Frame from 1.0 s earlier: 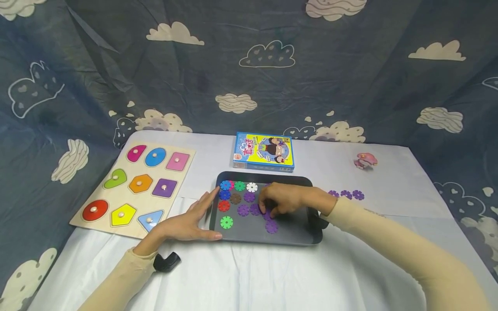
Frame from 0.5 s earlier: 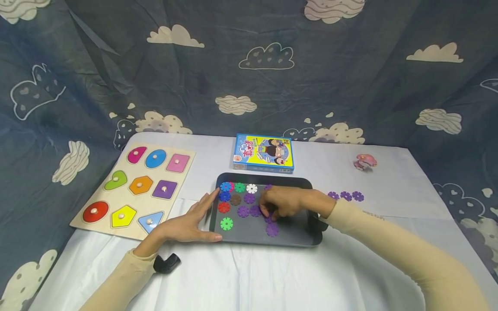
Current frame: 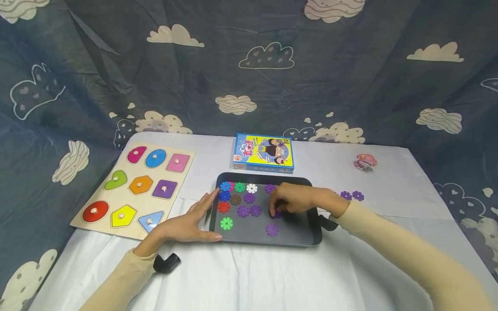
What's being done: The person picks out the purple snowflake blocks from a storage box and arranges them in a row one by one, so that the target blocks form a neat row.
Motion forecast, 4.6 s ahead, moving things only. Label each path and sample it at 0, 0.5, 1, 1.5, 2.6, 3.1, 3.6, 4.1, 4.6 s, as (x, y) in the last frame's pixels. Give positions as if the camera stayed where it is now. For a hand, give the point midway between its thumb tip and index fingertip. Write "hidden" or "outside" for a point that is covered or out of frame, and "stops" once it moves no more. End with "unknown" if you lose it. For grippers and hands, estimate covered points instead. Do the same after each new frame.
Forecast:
purple snowflake block: (275, 213) (283, 204) (303, 190) (331, 179) (372, 193) (370, 195) (367, 194) stops
right hand: (282, 212) (288, 201) (310, 188) (335, 179) (378, 190) (375, 193) (373, 193) stops

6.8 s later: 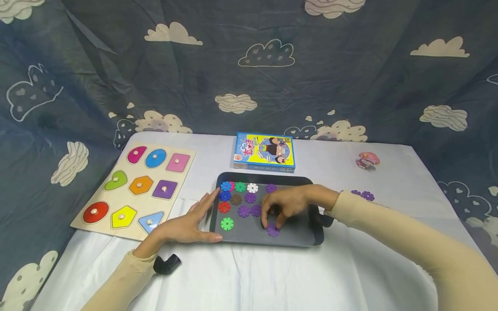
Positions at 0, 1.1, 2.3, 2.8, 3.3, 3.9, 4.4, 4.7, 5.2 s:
purple snowflake block: (273, 230) (273, 228) (337, 180) (379, 189) (382, 193) stops
right hand: (278, 227) (280, 228) (343, 181) (384, 186) (390, 192) (388, 194) (382, 185) (360, 180) (314, 184)

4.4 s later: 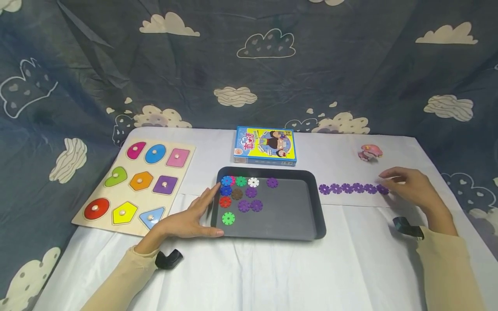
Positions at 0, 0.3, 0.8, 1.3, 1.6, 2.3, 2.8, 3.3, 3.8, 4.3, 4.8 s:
purple snowflake block: (272, 182) (272, 182) (272, 182) (272, 184) (276, 192) (282, 196) (293, 190) (335, 176) (373, 172) (388, 181) (394, 188)
right hand: (385, 179) (363, 173) (316, 179) (285, 188) (284, 194) (288, 200) (298, 191) (340, 177) (379, 170) (393, 178) (399, 184)

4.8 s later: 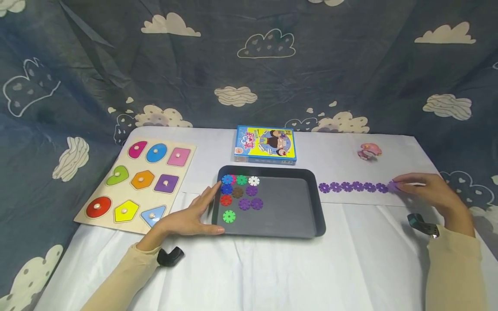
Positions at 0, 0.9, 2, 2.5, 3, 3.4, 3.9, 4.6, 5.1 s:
right hand: (399, 182) (398, 185) (397, 186) (395, 180) (372, 165) (336, 161) (293, 178) (267, 198) (264, 203)

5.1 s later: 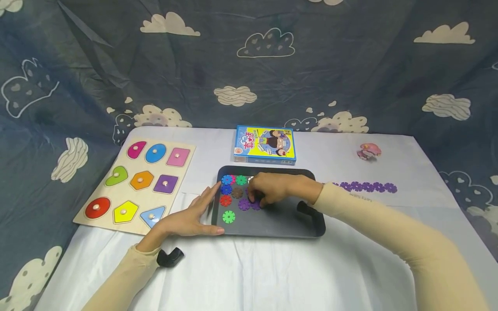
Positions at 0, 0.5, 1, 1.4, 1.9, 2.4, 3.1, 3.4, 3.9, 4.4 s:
purple snowflake block: (256, 205) (256, 204) (259, 205) (269, 203) (287, 195) (333, 170) (387, 171) (397, 178) (406, 187) (403, 187)
right hand: (264, 204) (266, 205) (269, 206) (275, 206) (292, 196) (340, 172) (392, 171) (403, 175) (414, 184) (412, 186)

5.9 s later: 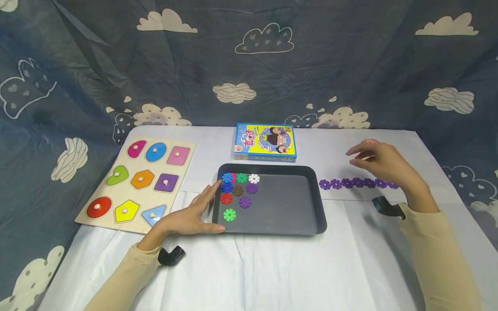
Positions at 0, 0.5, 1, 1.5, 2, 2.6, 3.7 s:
purple snowflake block: (252, 188) (252, 188) (252, 188) (252, 189) (252, 190) (253, 188) (294, 176)
right hand: (355, 159) (311, 160) (272, 180) (260, 187) (259, 191) (262, 193) (299, 175)

